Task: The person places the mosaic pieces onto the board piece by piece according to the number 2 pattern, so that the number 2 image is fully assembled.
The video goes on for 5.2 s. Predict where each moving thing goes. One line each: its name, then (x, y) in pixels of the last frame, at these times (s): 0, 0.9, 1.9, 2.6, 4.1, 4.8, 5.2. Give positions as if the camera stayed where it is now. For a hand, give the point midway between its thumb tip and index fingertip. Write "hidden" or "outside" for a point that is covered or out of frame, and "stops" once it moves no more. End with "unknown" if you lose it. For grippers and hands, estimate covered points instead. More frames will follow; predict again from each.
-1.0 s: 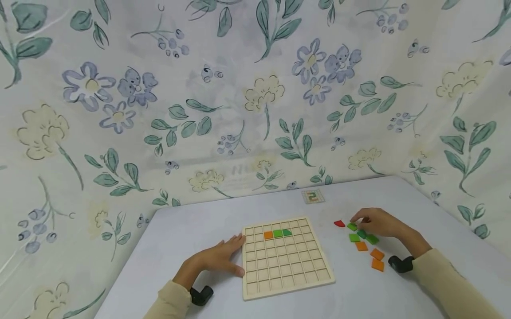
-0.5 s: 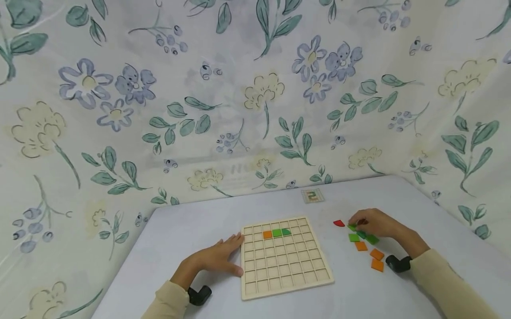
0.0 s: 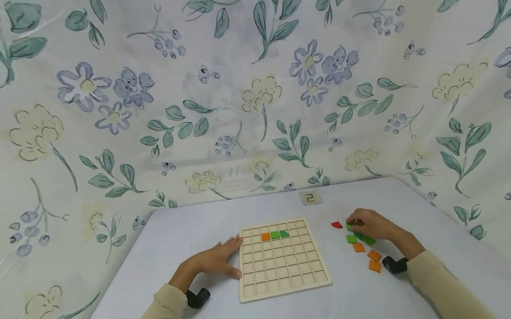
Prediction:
light green square tile: (350, 227) (335, 225) (296, 226) (284, 232) (285, 242) stops
right hand: (334, 226) (320, 225) (282, 226) (270, 231) (271, 241) (272, 238) (287, 229)

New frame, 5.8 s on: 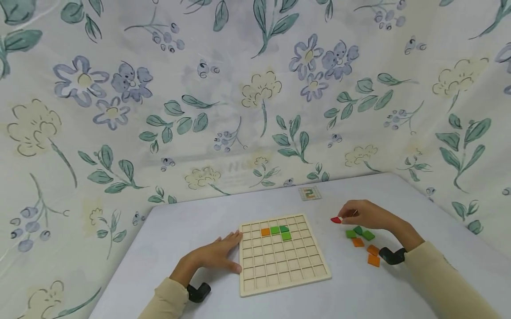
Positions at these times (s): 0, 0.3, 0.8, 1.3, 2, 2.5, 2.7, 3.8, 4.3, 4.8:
dark green quarter-circle tile: (358, 230) (358, 230) (358, 230) (357, 230) (357, 230) (355, 224) (352, 223) (316, 224) (304, 226) (295, 227)
right hand: (325, 220) (331, 224) (338, 228) (342, 231) (341, 231) (338, 226) (335, 226) (301, 227) (288, 229) (280, 231)

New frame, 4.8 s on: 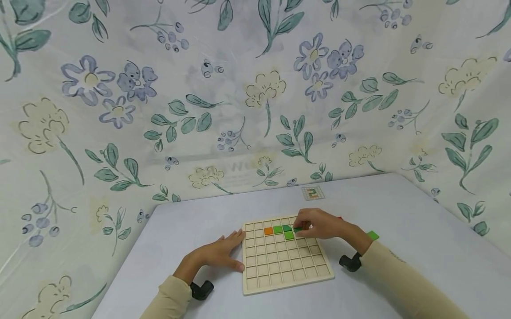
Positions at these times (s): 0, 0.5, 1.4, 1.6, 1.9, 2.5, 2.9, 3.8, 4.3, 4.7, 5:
dark green quarter-circle tile: (297, 229) (287, 232) (290, 241) stops
right hand: (283, 233) (273, 236) (276, 244) (275, 244) (276, 243) (277, 245) (277, 245) (289, 233) (327, 228) (350, 227) (356, 232)

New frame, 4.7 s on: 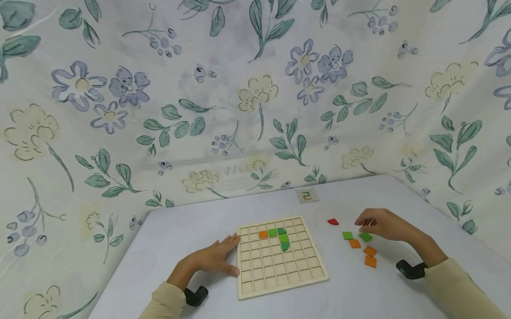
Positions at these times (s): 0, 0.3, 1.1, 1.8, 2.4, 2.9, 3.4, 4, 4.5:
light green square tile: (366, 237) (366, 237) (365, 236) (365, 237) (364, 235) (358, 232) (341, 230) (308, 229) (288, 233)
right hand: (343, 228) (349, 234) (348, 239) (348, 239) (346, 237) (341, 234) (325, 231) (294, 230) (275, 235)

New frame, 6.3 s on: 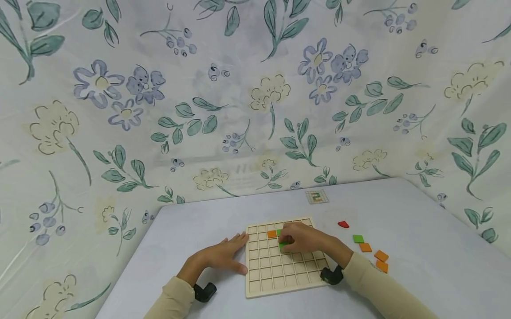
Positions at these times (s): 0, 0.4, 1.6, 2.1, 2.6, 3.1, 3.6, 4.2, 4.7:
right hand: (267, 247) (267, 248) (268, 250) (268, 251) (266, 244) (283, 236) (316, 228) (332, 223) (328, 225)

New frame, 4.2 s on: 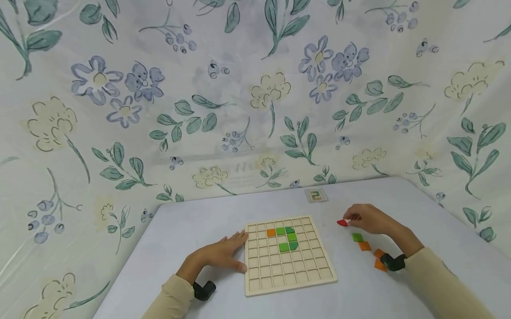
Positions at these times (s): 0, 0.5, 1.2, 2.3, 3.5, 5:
red quarter-circle tile: (343, 222) (342, 223) (344, 220) (332, 226) (307, 237) (273, 247)
right hand: (331, 222) (327, 223) (326, 225) (315, 229) (293, 240) (260, 248)

